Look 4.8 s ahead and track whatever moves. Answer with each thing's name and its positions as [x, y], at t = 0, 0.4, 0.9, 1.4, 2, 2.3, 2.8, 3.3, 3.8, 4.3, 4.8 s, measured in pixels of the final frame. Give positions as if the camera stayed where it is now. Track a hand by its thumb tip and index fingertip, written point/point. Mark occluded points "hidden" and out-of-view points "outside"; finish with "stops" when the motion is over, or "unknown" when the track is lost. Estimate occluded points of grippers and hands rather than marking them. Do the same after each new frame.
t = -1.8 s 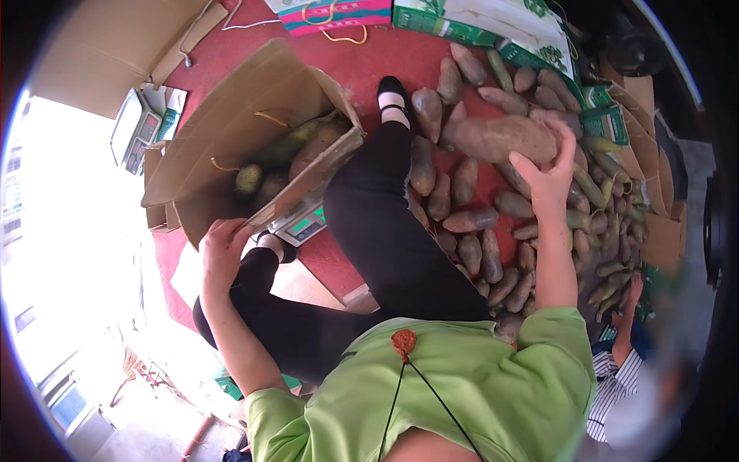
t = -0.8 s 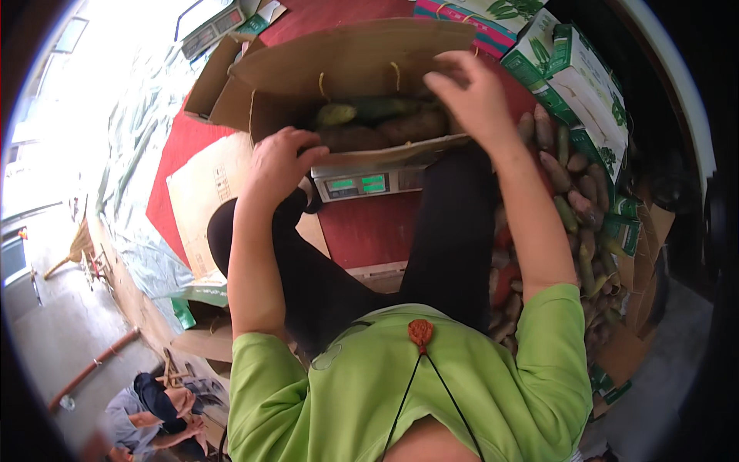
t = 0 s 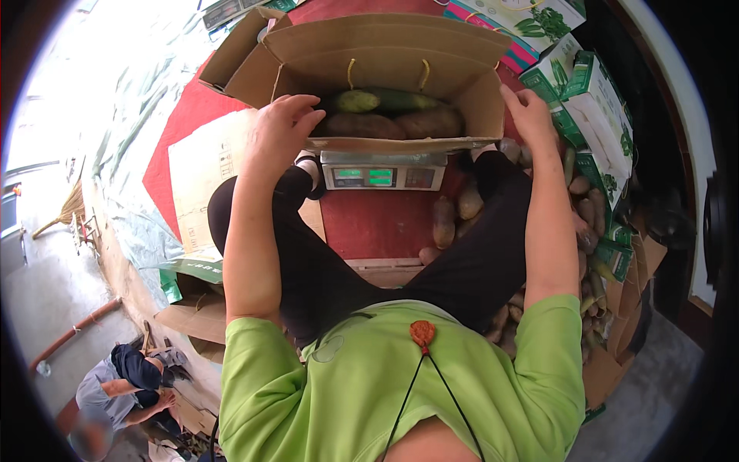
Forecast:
cardboard gift box with yellow handles: [387, 95] [380, 95] [392, 95] [353, 80] [183, 161] [208, 218] [206, 230] [188, 229] stops
green and white cardboard gift box: [597, 115] [597, 115] [597, 115] [597, 115] [597, 115] [597, 115] [597, 115] [597, 115] [597, 115] [606, 106] [614, 123]
left hand: [319, 114]/[313, 103] [274, 99]/[257, 93] [301, 105]/[277, 118] [257, 116]/[255, 122] [141, 198]/[139, 203] [163, 237]/[159, 240] [156, 236]/[155, 236] [184, 188]/[187, 180] [360, 158]/[366, 145] [379, 153]/[383, 141] [391, 145]/[394, 136]
right hand: [505, 86]/[514, 97] [492, 98]/[508, 109] [493, 96]/[507, 106] [482, 67]/[491, 70] [253, 120]/[266, 113] [263, 214]/[273, 208] [221, 130]/[238, 126] [522, 105]/[523, 107] [555, 127]/[565, 120] [572, 100]/[583, 90] [591, 173]/[600, 173]

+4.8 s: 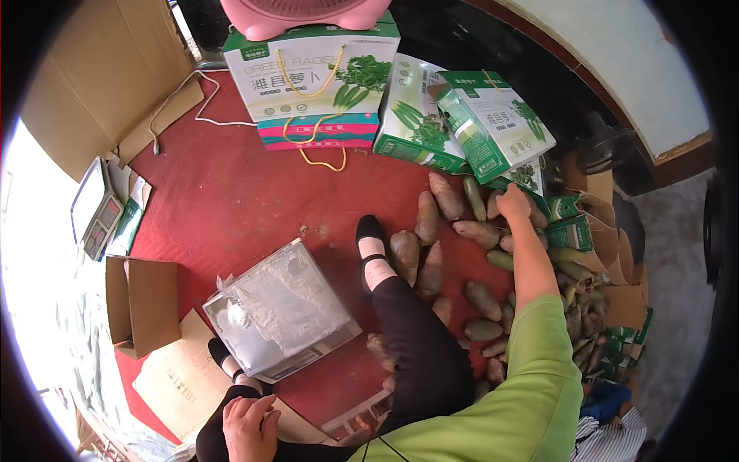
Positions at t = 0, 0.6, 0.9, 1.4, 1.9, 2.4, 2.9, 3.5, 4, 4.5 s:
green and white cardboard gift box: [494, 121] [492, 122] [492, 124] [498, 148] [530, 154] [539, 195] [256, 432] [245, 389] [250, 421] [249, 401]
left hand: [272, 412]/[270, 400] [259, 396]/[260, 385] [269, 391]/[269, 379] [273, 407]/[273, 396] [275, 410]/[272, 399] [269, 414]/[266, 403] [217, 416]/[181, 408] [257, 428]/[256, 419] [261, 428]/[260, 405] [286, 431]/[251, 394]
right hand: [500, 197]/[509, 186] [424, 128]/[446, 118] [423, 125]/[439, 121] [444, 177]/[447, 169] [515, 153]/[507, 157] [632, 232]/[619, 215] [470, 344]/[415, 367] [374, 264]/[367, 267] [301, 382]/[290, 357] [316, 331]/[325, 267]

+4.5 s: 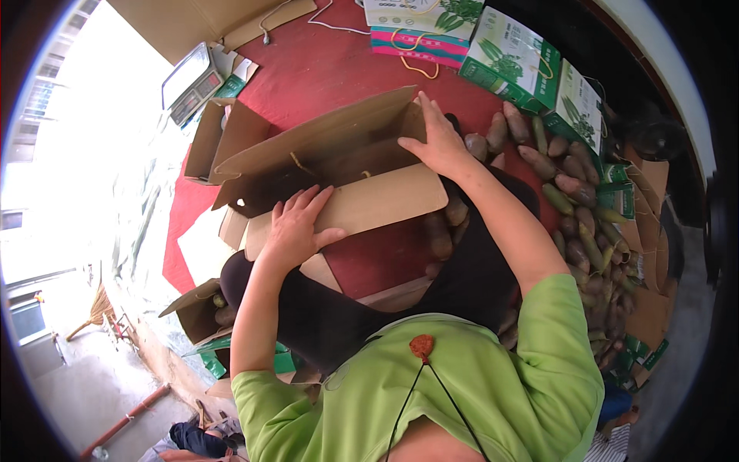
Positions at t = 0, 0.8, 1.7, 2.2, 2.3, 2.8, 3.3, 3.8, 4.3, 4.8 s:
green and white cardboard gift box: [329, 173] [314, 169] [320, 171] [330, 165] [333, 164] [311, 159] [298, 144] [299, 138] [300, 136] [290, 145]
left hand: [342, 232]/[325, 189] [268, 196]/[244, 185] [227, 186]/[228, 200] [272, 209]/[250, 173] [273, 212]/[251, 179] [267, 198]/[241, 169] [253, 193]/[230, 171] [259, 191]/[234, 169] [261, 190]/[233, 169] [250, 192]/[228, 171]
right hand: [401, 141]/[421, 95] [396, 140]/[394, 92] [391, 141]/[388, 92] [396, 138]/[387, 92] [401, 137]/[392, 92] [550, 201]/[553, 181] [472, 335]/[474, 333] [522, 336]/[526, 333] [520, 357]/[529, 348] [517, 352]/[522, 341]

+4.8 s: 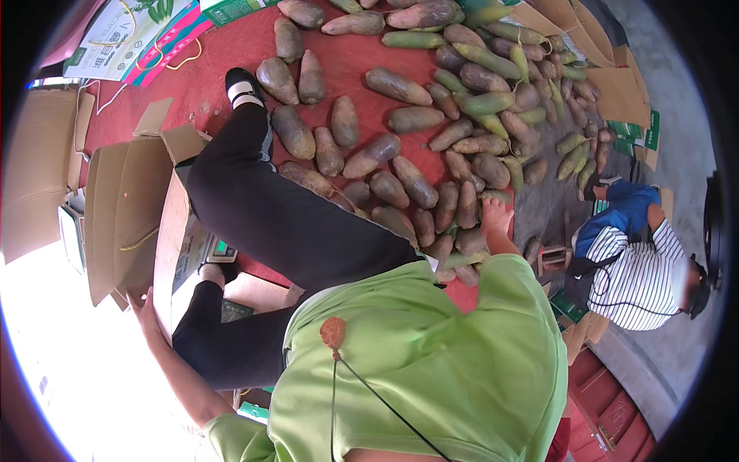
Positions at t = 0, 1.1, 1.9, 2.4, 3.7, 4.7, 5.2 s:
green and white cardboard gift box: [146, 228] [168, 222] [159, 224] [160, 220] [146, 220] [159, 232] [166, 234]
green radish: [497, 198] [425, 60] hidden hidden hidden [176, 184] [176, 184]
right hand: [490, 218]/[488, 203] [492, 78]/[492, 44] [164, 219]/[159, 193] [203, 105]/[199, 84] [385, 197]/[386, 187] [404, 137]/[394, 112] [408, 125]/[401, 112]

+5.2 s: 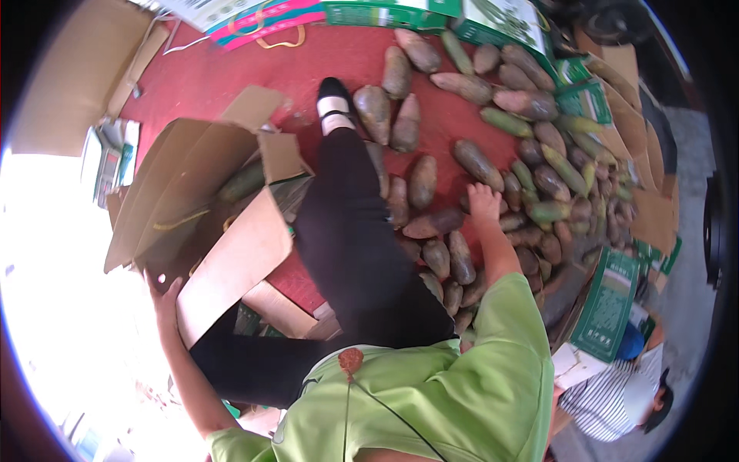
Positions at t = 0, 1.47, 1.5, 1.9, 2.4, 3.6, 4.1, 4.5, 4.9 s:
green and white cardboard gift box: [206, 219] [227, 215] [226, 216] [220, 216] [212, 206] [191, 200] [188, 202] [196, 210] [198, 209]
purple radish: [480, 203] [475, 175] [474, 169] [299, 83] [175, 244] hidden hidden hidden hidden
right hand: [474, 202]/[472, 187] [466, 176]/[489, 156] [470, 169]/[493, 152] [304, 138]/outside [197, 256]/[173, 228] [450, 254]/[453, 246] [431, 246]/[435, 235] [423, 198]/[438, 187] [419, 181]/[442, 171]

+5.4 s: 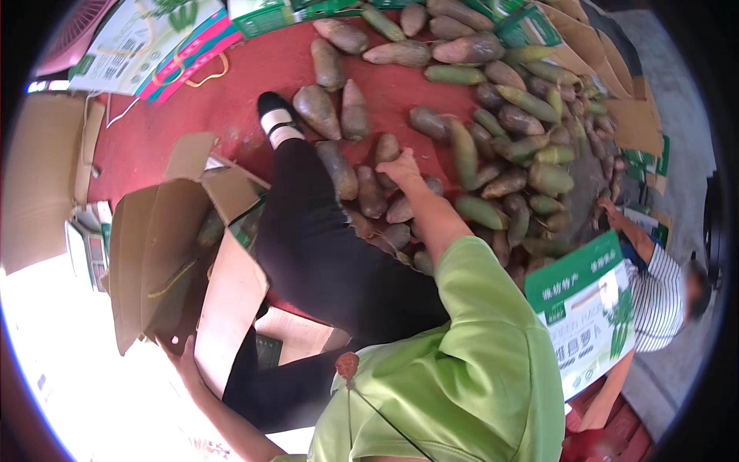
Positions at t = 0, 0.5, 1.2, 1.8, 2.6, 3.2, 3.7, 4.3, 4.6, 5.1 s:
green and white cardboard gift box: [187, 266] [203, 268] [204, 269] [214, 258] [194, 260] [201, 271] [210, 264] [202, 262] [203, 260] [193, 254]
purple radish: [388, 159] [377, 164] [146, 272] hidden hidden hidden hidden hidden hidden hidden
green radish: hidden [396, 142] [396, 142] [396, 142] [396, 142] [392, 137] [393, 142] [328, 125] [126, 295] hidden
left hand: [190, 338]/[159, 329] [198, 333]/[160, 328] [201, 328]/[158, 326] [201, 326]/[161, 322] [193, 328]/[157, 321] [194, 336]/[158, 328] [198, 334]/[160, 327] [199, 328]/[159, 324] [199, 326]/[157, 322] [196, 322]/[157, 316]
right hand: [382, 168]/[408, 150] [387, 150]/[389, 147] [176, 203]/[176, 162] [148, 196]/[153, 181] [424, 191]/[428, 178] [401, 157]/[411, 130] [407, 162]/[416, 134] [381, 140]/[363, 93] [182, 253]/[122, 229] [187, 261]/[166, 248]

